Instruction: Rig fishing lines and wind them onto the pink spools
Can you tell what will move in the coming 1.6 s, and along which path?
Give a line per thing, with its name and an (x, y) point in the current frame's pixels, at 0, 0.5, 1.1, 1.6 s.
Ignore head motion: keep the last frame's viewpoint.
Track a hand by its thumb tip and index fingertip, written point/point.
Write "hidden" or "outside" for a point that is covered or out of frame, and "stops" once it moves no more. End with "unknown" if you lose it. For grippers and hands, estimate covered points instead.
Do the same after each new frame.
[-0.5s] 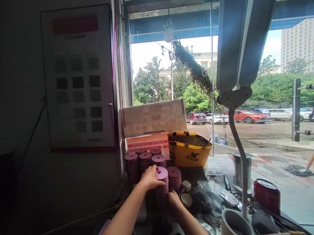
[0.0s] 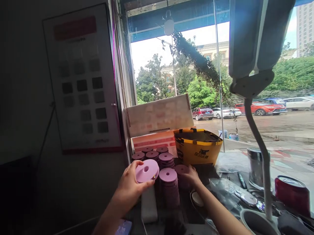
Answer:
pair of pink foam spools: (147, 171) (132, 179) (109, 193) (107, 197)
pink foam spool: (182, 170) (182, 170) (171, 161) (165, 172)
right hand: (182, 170)/(184, 165) (179, 175)/(183, 166) (173, 169)/(177, 153) (169, 181)/(170, 162)

